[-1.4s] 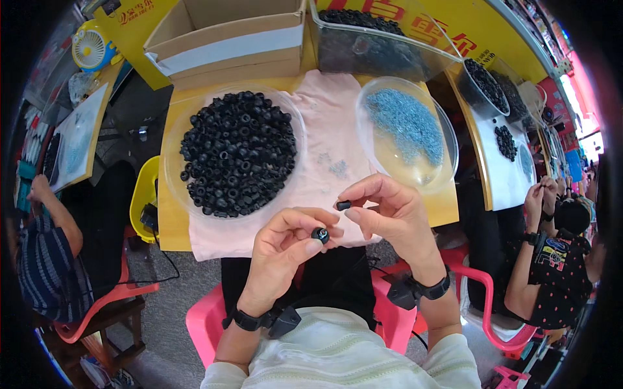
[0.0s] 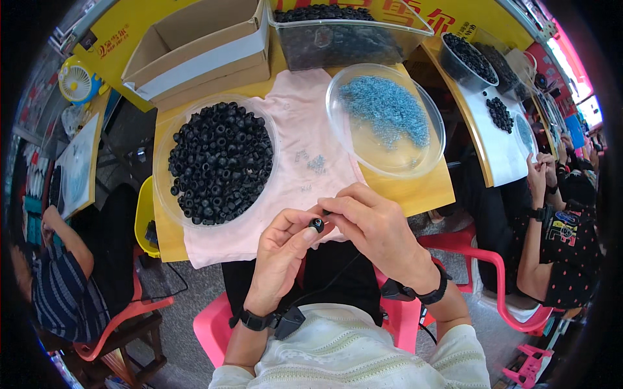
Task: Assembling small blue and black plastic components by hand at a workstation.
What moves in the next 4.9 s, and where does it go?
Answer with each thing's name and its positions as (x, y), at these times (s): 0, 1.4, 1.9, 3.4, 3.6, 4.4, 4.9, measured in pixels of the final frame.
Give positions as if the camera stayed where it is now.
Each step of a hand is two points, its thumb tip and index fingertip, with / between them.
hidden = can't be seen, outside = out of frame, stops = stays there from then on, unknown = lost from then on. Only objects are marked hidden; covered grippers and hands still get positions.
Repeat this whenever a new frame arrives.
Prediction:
round black plastic cap: (316, 225) (322, 234) (318, 232) (332, 225) (325, 223) (320, 232) (329, 225)
small black plastic plunger: (326, 212) (327, 228) (324, 223) (332, 219) (327, 214) hidden hidden
left hand: (310, 231)/(314, 217) (320, 244)/(317, 228) (312, 238)/(314, 226) (320, 225)/(324, 225) (315, 220)/(323, 210) (309, 228)/(312, 222) (320, 224)/(334, 225)
right hand: (336, 220)/(328, 206) (335, 231)/(328, 220) (333, 232)/(329, 217) (336, 235)/(335, 213) (330, 232)/(331, 209) (320, 239)/(324, 217) (327, 238)/(325, 210)

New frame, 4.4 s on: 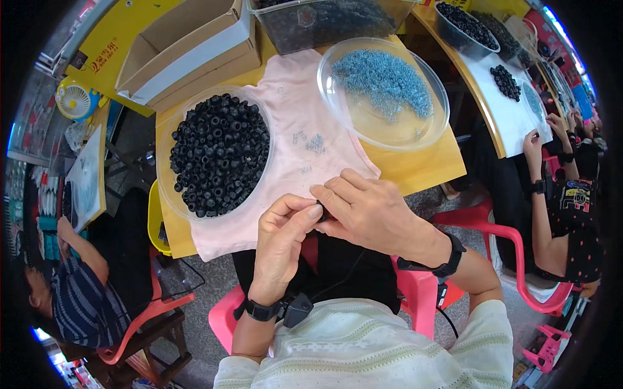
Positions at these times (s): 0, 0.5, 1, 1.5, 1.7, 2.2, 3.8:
left hand: (311, 210)/(313, 203) (321, 205)/(338, 205) (326, 210)/(341, 217) (307, 210)/(317, 202) (309, 217)/(310, 204) (311, 214)/(311, 195) (330, 228)/(326, 220)
right hand: (324, 221)/(325, 197) (331, 219)/(326, 190) (328, 224)/(333, 199) (321, 211)/(319, 184) (318, 220)/(315, 188) (330, 211)/(321, 186) (310, 191)/(331, 203)

